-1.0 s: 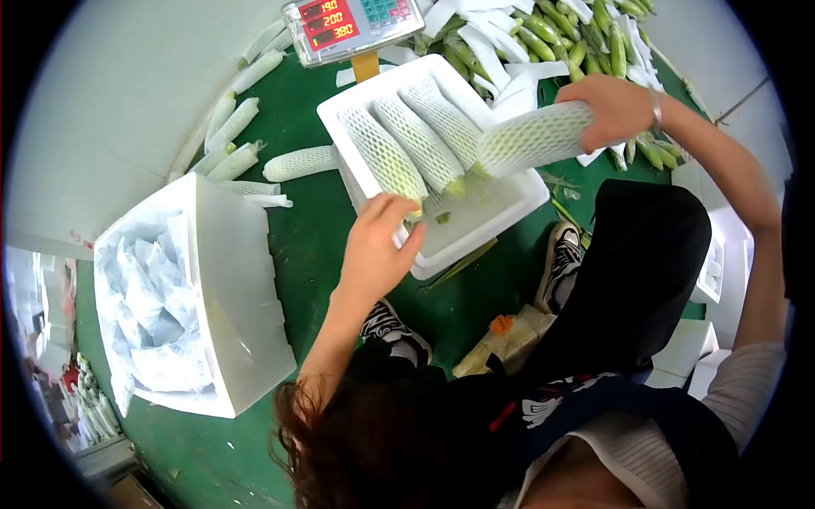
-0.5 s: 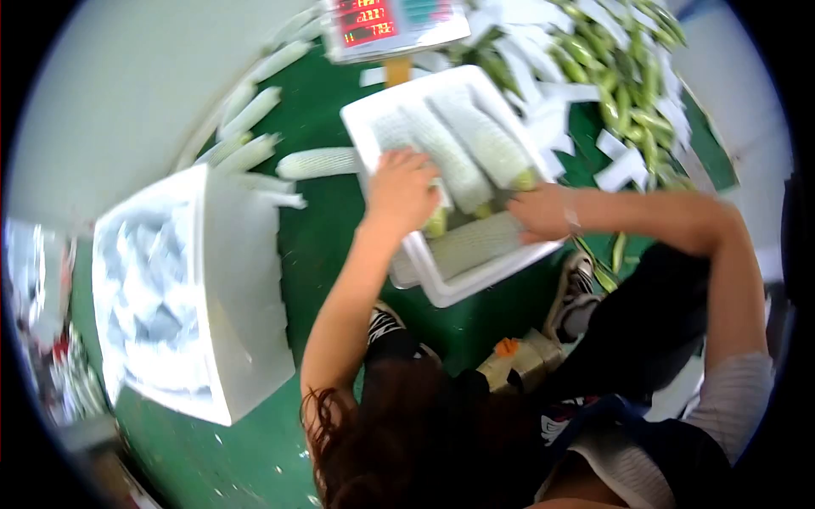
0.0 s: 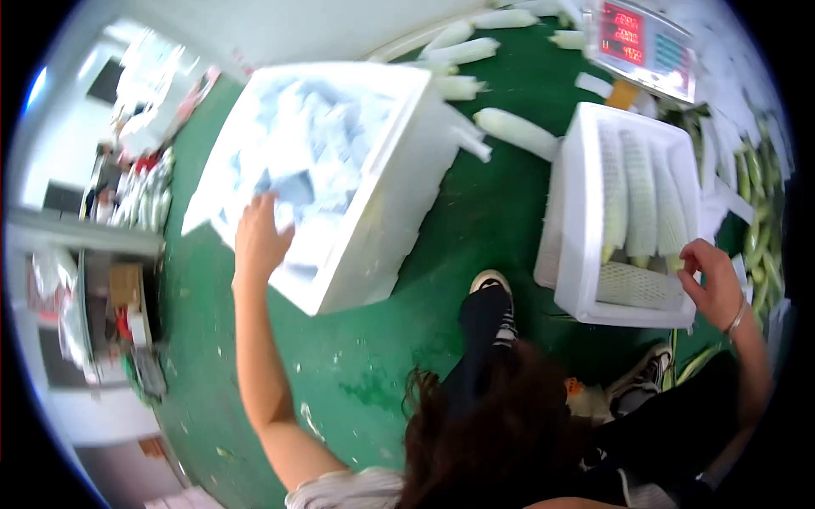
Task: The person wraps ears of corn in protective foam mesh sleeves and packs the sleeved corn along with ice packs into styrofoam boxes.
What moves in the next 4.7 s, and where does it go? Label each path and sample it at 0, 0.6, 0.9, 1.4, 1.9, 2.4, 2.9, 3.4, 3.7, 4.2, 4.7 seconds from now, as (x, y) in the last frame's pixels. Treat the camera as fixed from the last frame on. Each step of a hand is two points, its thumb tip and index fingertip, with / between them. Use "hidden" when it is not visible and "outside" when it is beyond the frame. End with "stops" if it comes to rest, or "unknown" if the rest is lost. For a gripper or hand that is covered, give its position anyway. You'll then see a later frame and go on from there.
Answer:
corn in foam mesh sleeve: (639, 197) (639, 197) (639, 197) (639, 197) (639, 197) (636, 190) (744, 197) hidden hidden hidden hidden
corn in foam mesh sleeve: (456, 121) (456, 121) (456, 121) (456, 121) (456, 121) (456, 121) (456, 121) (456, 121) (456, 121) (437, 108) (521, 63)
white plastic ice pack: hidden hidden (284, 175) (441, 243) (476, 246) (489, 250) (469, 251) (456, 243) (425, 232) (416, 226) (415, 243)
left hand: (295, 224)/(286, 192) (324, 239)/(326, 217) (287, 193)/(271, 152) (398, 235)/(424, 218) (461, 224)/(484, 234) (465, 236)/(492, 241) (441, 241)/(479, 244) (420, 230)/(458, 239) (392, 220)/(419, 222) (407, 235)/(416, 217) (391, 241)/(402, 231)
right hand: (686, 278)/(690, 262) (733, 375)/(737, 368) (719, 330)/(725, 310) (673, 212)/(681, 187) (668, 176)/(687, 152) (652, 197)/(670, 169) (750, 194)/(740, 173) (705, 225)/(717, 207) (561, 112)/(552, 92) (439, 123)/(451, 114) (534, 67)/(520, 68)

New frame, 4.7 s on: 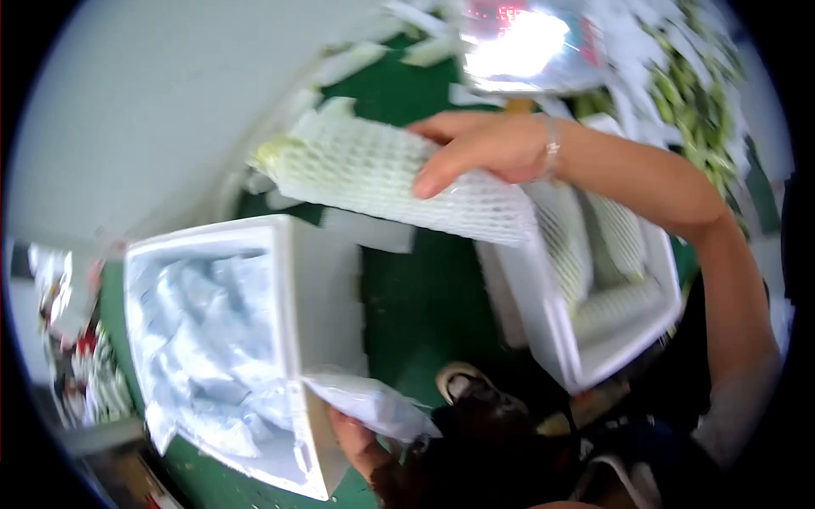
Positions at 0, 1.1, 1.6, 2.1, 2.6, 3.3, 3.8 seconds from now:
white styrofoam packing box: (586, 267) (586, 267) (586, 267) (586, 267) (681, 317) hidden hidden
corn in foam mesh sleeve: (395, 178) (609, 230) (609, 230) (609, 230) hidden hidden hidden
white plastic ice pack: (372, 405) (674, 389) (647, 318) (659, 311) (687, 339) hidden hidden
left hand: (349, 418)/(351, 386) (645, 397)/(617, 357) (643, 296)/(609, 275) (547, 250)/(543, 214) (642, 302)/(628, 288) (782, 297)/(775, 287) (641, 235)/(627, 228)
right hand: (422, 198)/(395, 177) (696, 377)/(700, 338) (712, 346)/(715, 318) (677, 291)/(689, 234) (721, 293)/(714, 289) unknown

